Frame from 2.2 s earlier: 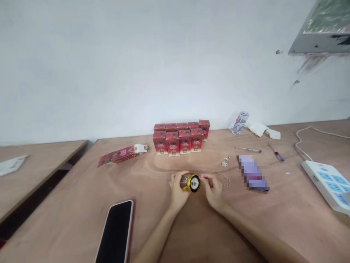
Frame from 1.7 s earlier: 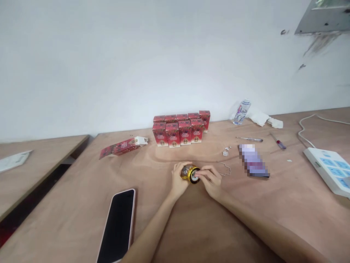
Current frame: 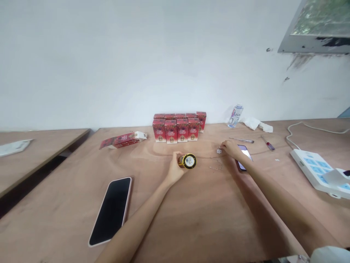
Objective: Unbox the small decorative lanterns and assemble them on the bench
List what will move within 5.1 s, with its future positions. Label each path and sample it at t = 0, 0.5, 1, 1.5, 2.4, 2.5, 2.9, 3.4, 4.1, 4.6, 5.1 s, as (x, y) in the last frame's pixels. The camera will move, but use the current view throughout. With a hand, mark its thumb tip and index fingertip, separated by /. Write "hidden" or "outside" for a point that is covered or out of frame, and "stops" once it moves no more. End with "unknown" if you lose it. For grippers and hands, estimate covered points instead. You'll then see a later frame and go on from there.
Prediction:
small gold lantern: (187, 161) (187, 162) (187, 162) (187, 162) (186, 162) (186, 161) (184, 159) (181, 159) (184, 160) (182, 161) (181, 158)
white battery cover: (219, 151) (219, 151) (219, 151) (219, 151) (219, 151) (219, 151) (219, 151) (213, 152) (202, 152) (183, 159) (183, 157)
silver button battery: (220, 148) (189, 160) (190, 162) hidden hidden hidden hidden hidden hidden hidden hidden
silver button battery: (222, 147) (222, 147) (222, 147) (222, 147) (190, 160) (189, 160) (188, 158) hidden hidden hidden hidden
left hand: (191, 168)/(182, 157) (193, 168)/(182, 157) (192, 168)/(182, 157) (192, 169)/(183, 157) (193, 168)/(183, 157) (192, 168)/(183, 157) (189, 166)/(181, 155) (190, 162)/(184, 154) (189, 163)/(185, 158) (187, 162)/(184, 154) (184, 161)/(180, 155)
right hand: (221, 147)/(220, 150) (190, 160)/(188, 161) (195, 156)/(192, 155) (228, 145)/(224, 145) (193, 160)/(191, 162) (193, 162)/(190, 161) (189, 168)/(186, 157) (214, 148)/(210, 143) (202, 153)/(201, 151) (187, 156)/(183, 157) (187, 157)/(186, 159)

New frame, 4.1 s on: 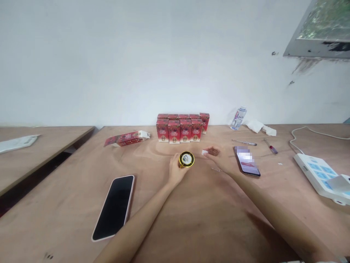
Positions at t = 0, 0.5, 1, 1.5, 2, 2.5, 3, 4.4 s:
white battery cover: (205, 153) (186, 159) (185, 156) (184, 157) (185, 158) stops
left hand: (191, 162)/(187, 158) (189, 161)/(187, 154) (187, 161)/(182, 155) (184, 161)/(181, 155) (184, 162)/(182, 156) (186, 163)/(183, 157) (190, 163)/(186, 157) (187, 165)/(183, 161)
right hand: (204, 153)/(203, 151) (190, 156)/(186, 156) (190, 157)/(189, 159) (188, 161)/(187, 164) (189, 162)/(188, 165) (190, 161)/(189, 164) (186, 162)/(189, 152) (218, 163)/(222, 156)

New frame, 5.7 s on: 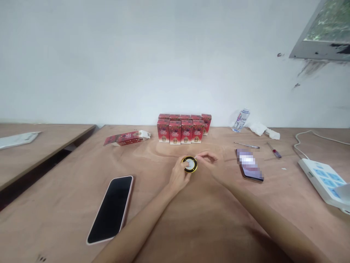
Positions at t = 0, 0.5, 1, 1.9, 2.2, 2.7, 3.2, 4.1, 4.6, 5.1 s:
small gold lantern: (189, 164) (190, 166) (191, 167) (189, 164) (189, 165) (190, 166) (191, 166) (180, 160) (177, 160) (174, 158)
thin wire lantern handle: (223, 169) (223, 169) (223, 169) (223, 169) (223, 169) (223, 169) (223, 169) (212, 161) (202, 160) (203, 163)
left hand: (190, 169)/(190, 166) (195, 170)/(190, 166) (196, 170)/(192, 165) (193, 168)/(188, 162) (194, 169)/(189, 162) (195, 169)/(191, 163) (194, 169)/(193, 162) (173, 156)/(171, 156) (171, 158)/(169, 157) (165, 157)/(168, 158)
right hand: (197, 157)/(196, 158) (195, 161)/(192, 162) (198, 163)/(193, 164) (196, 173)/(189, 163) (196, 173)/(189, 164) (194, 175)/(189, 165) (195, 174)/(191, 164) (215, 160)/(213, 161) (204, 157)/(205, 157) (206, 156)/(204, 159)

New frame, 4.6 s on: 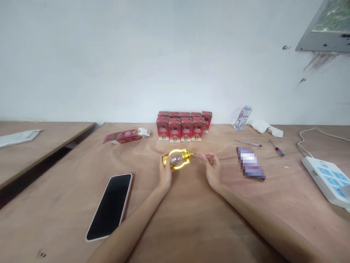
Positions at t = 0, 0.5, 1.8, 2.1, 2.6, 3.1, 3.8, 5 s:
small gold lantern: (177, 159) (173, 156) (176, 160) (176, 160) (176, 161) (175, 161) (178, 167) (181, 167)
thin wire lantern handle: (201, 159) (202, 161) (198, 162) (197, 163) (197, 163) (197, 163) (193, 171) (196, 171)
right hand: (204, 156)/(205, 155) (206, 154)/(204, 157) (196, 169)/(191, 173) (196, 169)/(191, 174) (196, 170)/(191, 174) (195, 170)/(192, 175) (192, 178)/(192, 183) (195, 169)/(194, 179)

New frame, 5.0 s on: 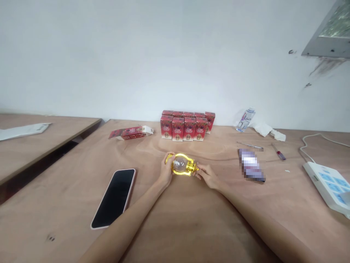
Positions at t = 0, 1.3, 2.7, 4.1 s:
small gold lantern: (182, 165) (209, 152) (216, 152) (216, 152)
red cardboard lantern box: (131, 132) (131, 132) (168, 159) (167, 166)
left hand: (176, 156)/(175, 158) (179, 153)/(171, 139) (174, 169)/(183, 165) (179, 176)/(181, 171)
right hand: (196, 167)/(194, 177) (203, 153)/(213, 143) (190, 168)/(185, 161) (195, 173)/(190, 171)

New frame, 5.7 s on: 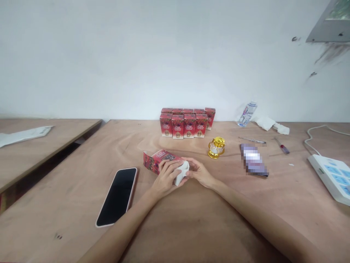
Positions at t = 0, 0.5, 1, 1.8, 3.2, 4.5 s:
small gold lantern: (216, 148) (216, 148) (216, 148) (216, 143) (189, 163) hidden
red cardboard lantern box: (166, 164) (169, 166) (177, 154) (183, 160) (187, 167) (212, 150)
left hand: (185, 177)/(182, 174) (188, 182)/(186, 175) (178, 167)/(165, 148) (184, 176)/(170, 160) (184, 181)/(184, 164) (167, 157)/(162, 147)
right hand: (186, 175)/(182, 160) (185, 178)/(185, 162) (185, 173)/(182, 173) (213, 147)/(226, 129) (183, 153)/(182, 151) (210, 151)/(206, 138)

